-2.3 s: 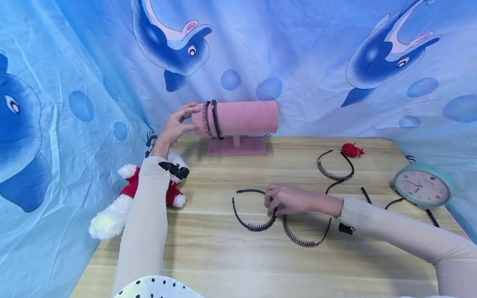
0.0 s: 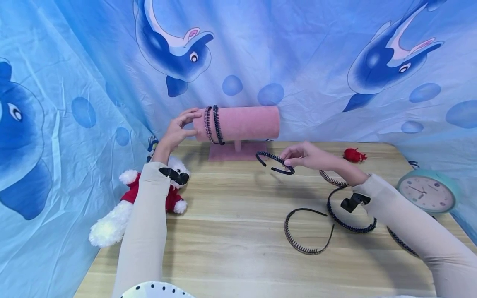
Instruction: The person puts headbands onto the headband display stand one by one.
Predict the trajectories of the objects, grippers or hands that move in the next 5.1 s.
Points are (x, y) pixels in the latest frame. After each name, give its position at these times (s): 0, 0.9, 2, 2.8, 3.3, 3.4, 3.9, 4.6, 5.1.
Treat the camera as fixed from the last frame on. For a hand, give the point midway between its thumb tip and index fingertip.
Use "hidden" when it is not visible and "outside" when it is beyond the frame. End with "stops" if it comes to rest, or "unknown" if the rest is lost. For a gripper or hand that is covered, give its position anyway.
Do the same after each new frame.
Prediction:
black beaded toothed headband: (279, 160) (299, 139) (284, 117) (279, 119) stops
right hand: (280, 163) (301, 142) (284, 120) (277, 118) (276, 118) (276, 117) (274, 117) stops

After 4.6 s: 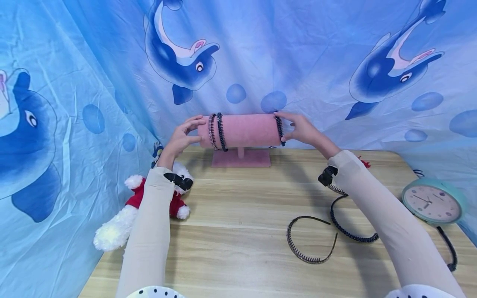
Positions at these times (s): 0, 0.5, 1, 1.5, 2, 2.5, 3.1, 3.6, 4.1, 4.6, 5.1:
black beaded toothed headband: (279, 128) (280, 128) (275, 130) (269, 129) (268, 129) (265, 129) (252, 129) (243, 130) (237, 130) (232, 130) (230, 130)
right hand: (275, 125) (274, 126) (269, 126) (263, 125) (267, 128) (264, 128) (252, 127) (242, 127) (236, 127) (231, 127) (225, 130)

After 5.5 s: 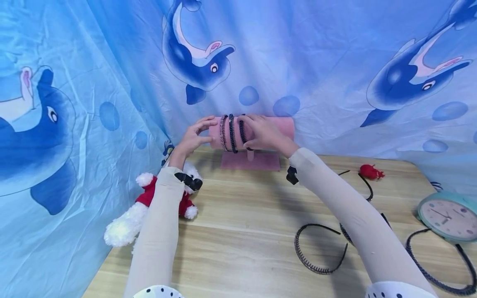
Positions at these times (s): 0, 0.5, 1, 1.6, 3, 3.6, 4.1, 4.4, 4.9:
thin rhinestone toothed headband: (300, 257) (300, 257) (300, 257) (300, 257) (302, 251) (298, 243) (295, 220) (296, 210) (294, 196)
right hand: (236, 132) (236, 127) (234, 131) (240, 138) (297, 235) (295, 227) (297, 206) (301, 199) (306, 191)

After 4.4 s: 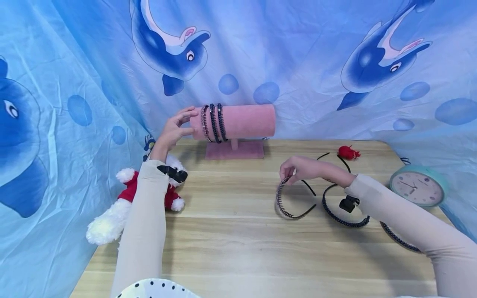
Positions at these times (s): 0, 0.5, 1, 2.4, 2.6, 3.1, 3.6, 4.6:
thin rhinestone toothed headband: (279, 195) (277, 182) (281, 167) (290, 129) (293, 126) (297, 108) (291, 100) (276, 115)
right hand: (283, 184) (287, 176) (291, 170) (300, 137) (302, 133) (305, 119) (295, 109) (273, 117)

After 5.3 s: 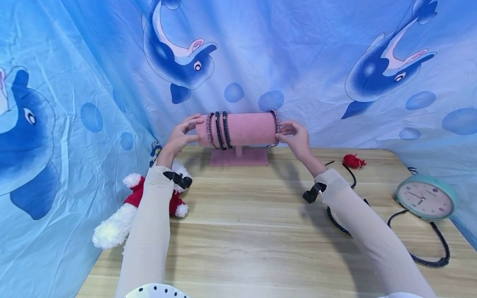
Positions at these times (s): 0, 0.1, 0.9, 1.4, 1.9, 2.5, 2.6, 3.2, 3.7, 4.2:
thin rhinestone toothed headband: (277, 125) (277, 126) (276, 128) (268, 128) (260, 128) (251, 130) (249, 130) (242, 129) (235, 130) (233, 130)
right hand: (275, 129) (275, 128) (272, 122) (265, 124) (256, 123) (246, 122) (245, 121) (237, 121) (230, 123) (228, 125)

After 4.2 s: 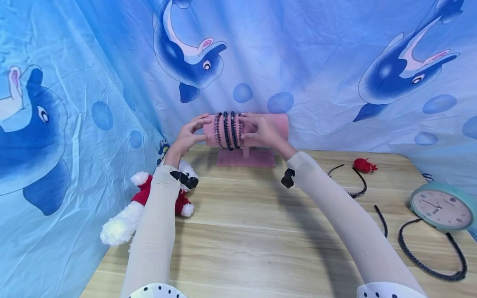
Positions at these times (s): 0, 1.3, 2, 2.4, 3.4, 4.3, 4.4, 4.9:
pink rhinestone toothed headband: (354, 195) (354, 195) (354, 195) (354, 195) (343, 190) (347, 153) (348, 149) (345, 139)
right hand: (236, 126) (274, 139) (326, 170) (346, 185) (355, 194) (347, 172) (346, 168) (341, 157)

